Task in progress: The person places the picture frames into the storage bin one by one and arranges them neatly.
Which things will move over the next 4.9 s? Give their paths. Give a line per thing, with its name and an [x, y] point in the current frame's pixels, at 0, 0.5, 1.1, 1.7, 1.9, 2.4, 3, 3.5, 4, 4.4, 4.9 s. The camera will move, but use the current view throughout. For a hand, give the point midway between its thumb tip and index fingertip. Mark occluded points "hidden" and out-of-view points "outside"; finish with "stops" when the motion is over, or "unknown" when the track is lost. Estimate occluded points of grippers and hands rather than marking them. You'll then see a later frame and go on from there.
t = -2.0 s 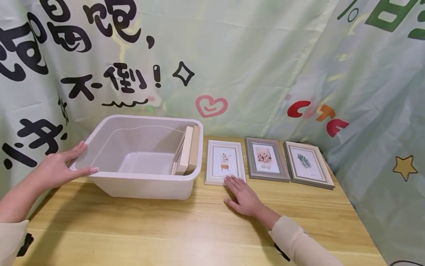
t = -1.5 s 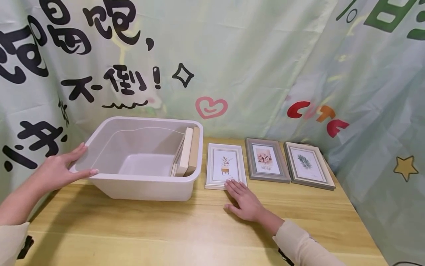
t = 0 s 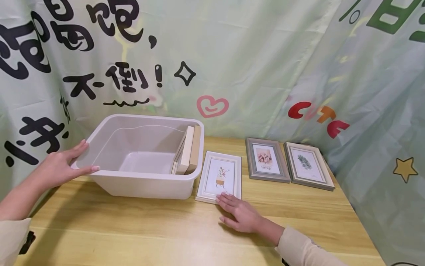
white picture frame with potted plant print: [220, 177] [220, 180] [219, 185] [219, 186] [219, 186] [219, 186] [219, 185] [218, 187] [218, 189] [225, 189] [229, 186]
right hand: [221, 210] [220, 213] [219, 218] [231, 178] [234, 171] [237, 164] [236, 162] [236, 167] [240, 168] [248, 169] [255, 164]

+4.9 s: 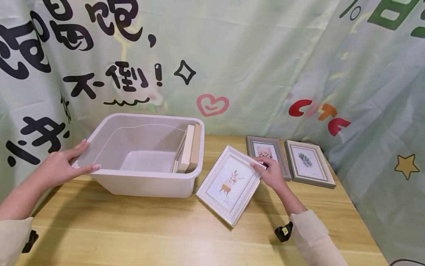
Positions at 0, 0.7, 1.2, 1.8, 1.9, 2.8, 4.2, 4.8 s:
white picture frame with potted plant print: [230, 185] [237, 176] [247, 169] [255, 161] [255, 160] [245, 144] [223, 108] [201, 99]
right hand: [256, 162] [265, 154] [270, 148] [272, 144] [272, 143] [266, 123] [247, 81] [227, 74]

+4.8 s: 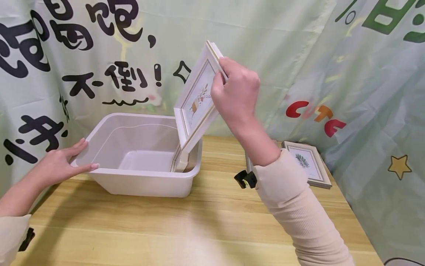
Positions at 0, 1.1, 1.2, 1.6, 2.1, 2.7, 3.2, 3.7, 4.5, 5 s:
white picture frame with potted plant print: [200, 98] [173, 129] [173, 132] [175, 141] [176, 145] stops
right hand: [225, 75] [190, 110] [189, 113] [184, 126] [179, 138] [178, 140] [175, 142] [178, 142] [179, 143] [206, 136]

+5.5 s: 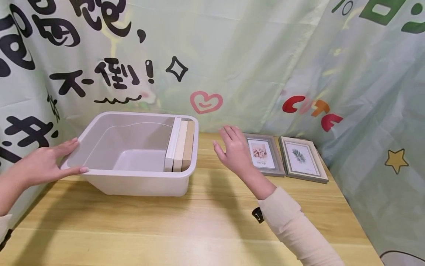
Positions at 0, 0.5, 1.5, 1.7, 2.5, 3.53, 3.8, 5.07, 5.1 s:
gray picture frame with pink flower print: [262, 154] [262, 154] [262, 154] [262, 154] [261, 155] [259, 157] [256, 158] [249, 164] [249, 164]
right hand: [221, 136] [238, 143] [256, 171] [257, 174] [262, 176] [257, 178] [255, 180] [241, 187] [241, 187]

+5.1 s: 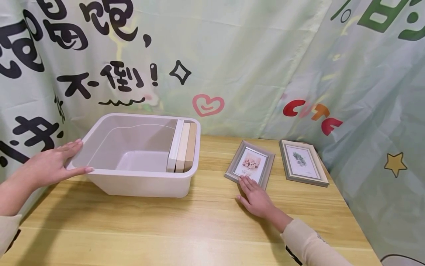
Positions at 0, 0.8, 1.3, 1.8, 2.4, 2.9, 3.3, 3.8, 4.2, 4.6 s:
gray picture frame with pink flower print: [250, 166] [245, 169] [241, 171] [237, 175] [233, 178] stops
right hand: [242, 189] [236, 194] [232, 197] [224, 199] [216, 200] [223, 189] [236, 181] [247, 175] [254, 171] [256, 166]

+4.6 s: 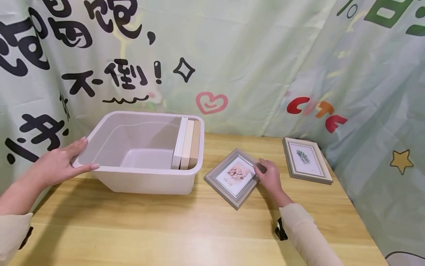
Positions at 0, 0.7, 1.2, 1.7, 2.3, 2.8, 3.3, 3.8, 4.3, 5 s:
gray picture frame with pink flower print: [236, 177] [236, 177] [236, 176] [237, 176] [237, 176] [237, 173] [235, 174] [234, 168] [239, 155] [239, 137]
right hand: [260, 164] [265, 166] [266, 169] [268, 167] [267, 160] [264, 154] [261, 153] [252, 144] [252, 134] [258, 111]

